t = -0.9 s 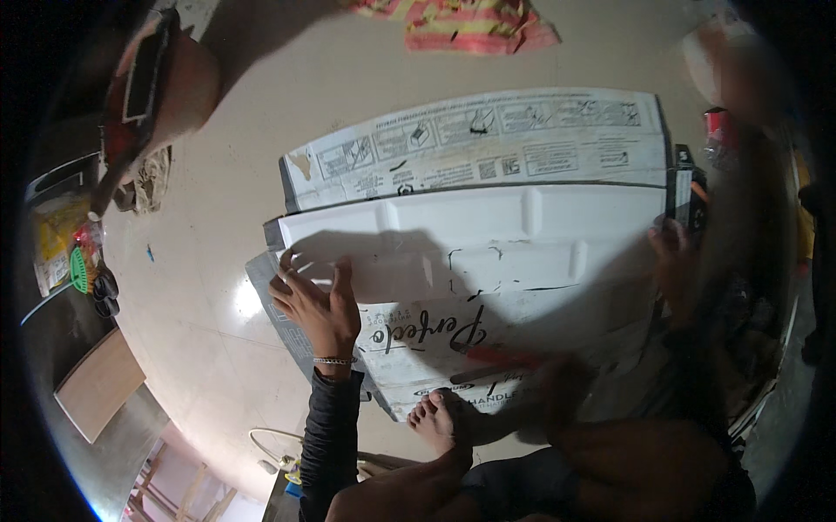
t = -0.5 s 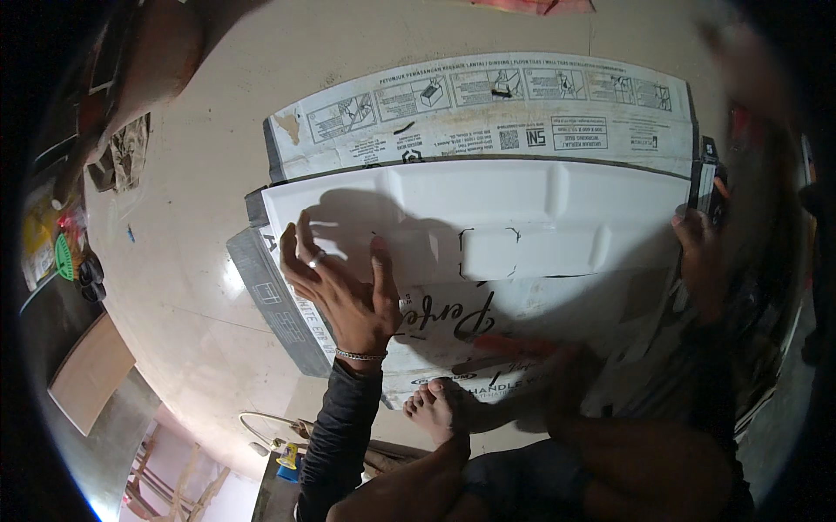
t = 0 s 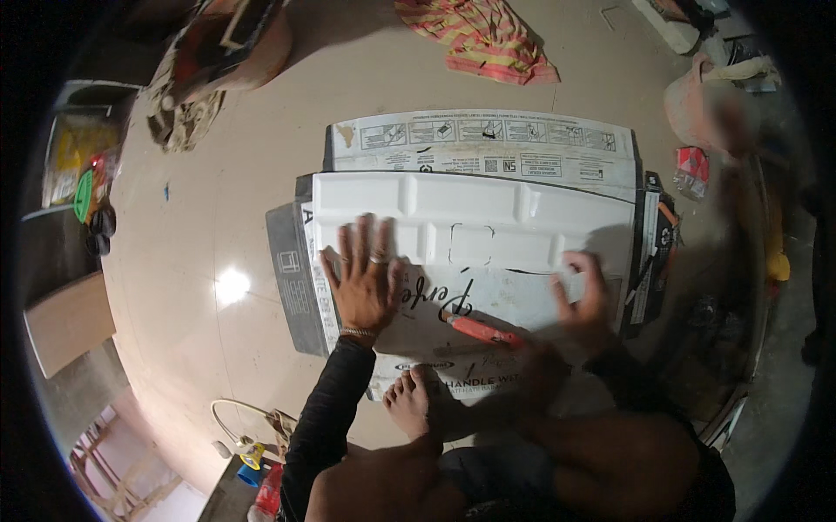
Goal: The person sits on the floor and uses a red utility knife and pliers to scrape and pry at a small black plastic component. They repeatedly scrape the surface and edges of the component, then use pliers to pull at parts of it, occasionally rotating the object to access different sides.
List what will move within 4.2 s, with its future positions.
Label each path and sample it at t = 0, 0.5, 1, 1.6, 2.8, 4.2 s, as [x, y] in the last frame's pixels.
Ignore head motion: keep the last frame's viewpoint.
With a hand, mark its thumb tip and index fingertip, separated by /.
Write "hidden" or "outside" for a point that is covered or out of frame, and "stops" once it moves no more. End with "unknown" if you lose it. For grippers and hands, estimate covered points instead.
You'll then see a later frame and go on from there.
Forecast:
red utility knife: [483, 331] [484, 317] [542, 294] [544, 303] [577, 304] [585, 301]
left hand: [396, 263]/[380, 224] [376, 262]/[329, 234] [456, 331]/[453, 295] [453, 348]/[461, 329] [460, 348]/[462, 332] [458, 348]/[466, 324]
right hand: [555, 279]/[567, 257] [486, 327]/[487, 302] [541, 307]/[550, 282] [547, 313]/[554, 291] [579, 316]/[587, 298] [588, 317]/[596, 288]

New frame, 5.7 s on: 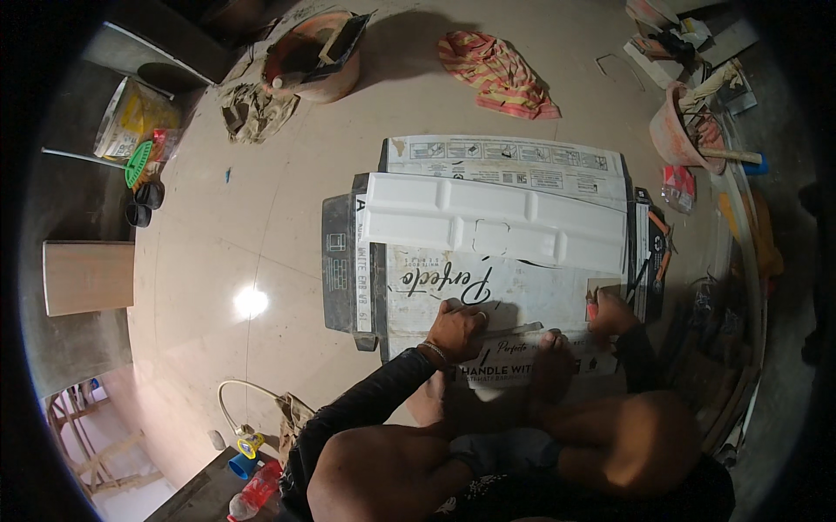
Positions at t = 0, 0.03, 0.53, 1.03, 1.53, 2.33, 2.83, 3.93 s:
white embossed rectangular tile: [498, 218] [498, 218] [498, 218] [498, 218] [498, 218] [498, 218] [498, 218] [492, 238]
red utility knife: [592, 309] [592, 310] [592, 309] [592, 310] [591, 309] [592, 309] [591, 309] [597, 339]
left hand: [475, 343]/[480, 327] [475, 343]/[479, 327] [477, 339]/[479, 329] [477, 340]/[480, 327] [475, 343]/[479, 328] [475, 344]/[480, 324] [479, 340]/[481, 318] [370, 237]/[358, 224]
right hand: [593, 325]/[601, 303] [593, 325]/[601, 303] [593, 326]/[601, 303] [591, 328]/[602, 299] [593, 325]/[601, 302] [593, 327]/[601, 301] [590, 325]/[599, 304] [611, 262]/[627, 251]

